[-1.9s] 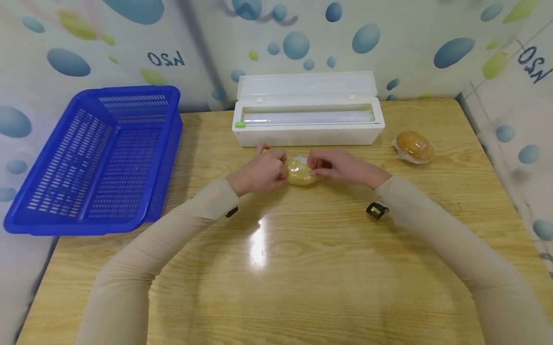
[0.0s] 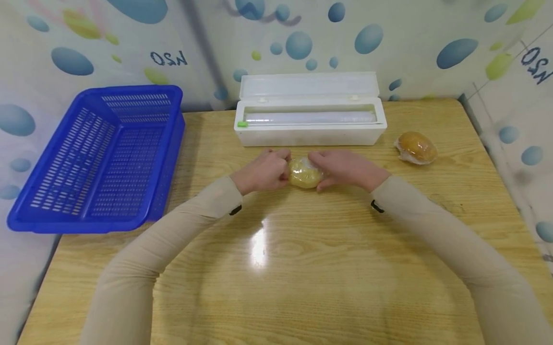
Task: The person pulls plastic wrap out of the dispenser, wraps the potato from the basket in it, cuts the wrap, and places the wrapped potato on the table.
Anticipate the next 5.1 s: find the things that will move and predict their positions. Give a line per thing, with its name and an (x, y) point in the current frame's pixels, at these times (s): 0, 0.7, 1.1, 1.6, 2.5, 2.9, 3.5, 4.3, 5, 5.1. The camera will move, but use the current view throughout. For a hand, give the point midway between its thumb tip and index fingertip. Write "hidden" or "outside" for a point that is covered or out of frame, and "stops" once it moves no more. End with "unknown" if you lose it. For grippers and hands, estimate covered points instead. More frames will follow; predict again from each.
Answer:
left hand: (281, 184) (281, 183) (284, 185) (280, 182) (298, 183) (300, 184) (304, 189) (310, 189) (310, 181) (311, 179)
right hand: (312, 179) (315, 177) (305, 178) (306, 171) (299, 163) (299, 161) (295, 164) (297, 166) stops

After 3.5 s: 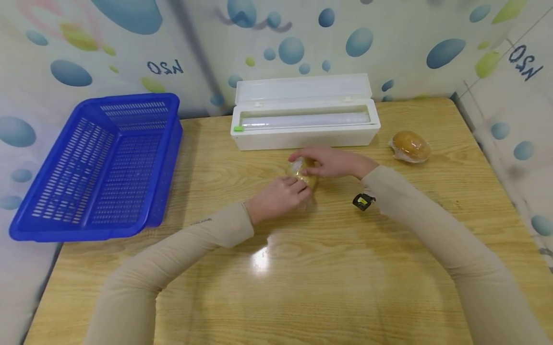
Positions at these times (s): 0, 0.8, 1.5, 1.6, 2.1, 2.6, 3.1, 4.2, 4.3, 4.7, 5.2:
left hand: (300, 191) (307, 190) (307, 182) (307, 181) (305, 182) (302, 192) (307, 181) (295, 169) (295, 167) (300, 168) (295, 161)

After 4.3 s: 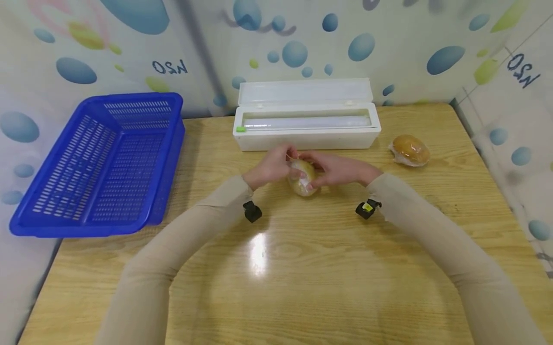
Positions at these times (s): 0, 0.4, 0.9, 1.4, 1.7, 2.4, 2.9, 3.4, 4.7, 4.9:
left hand: (297, 168) (301, 170) (297, 162) (295, 162) (296, 163) (298, 163) (299, 165) (297, 184) (295, 180) (294, 180)
right hand: (297, 172) (300, 170) (297, 167) (297, 164) (299, 167) (301, 177) (310, 166) (305, 178) (304, 176) (300, 175)

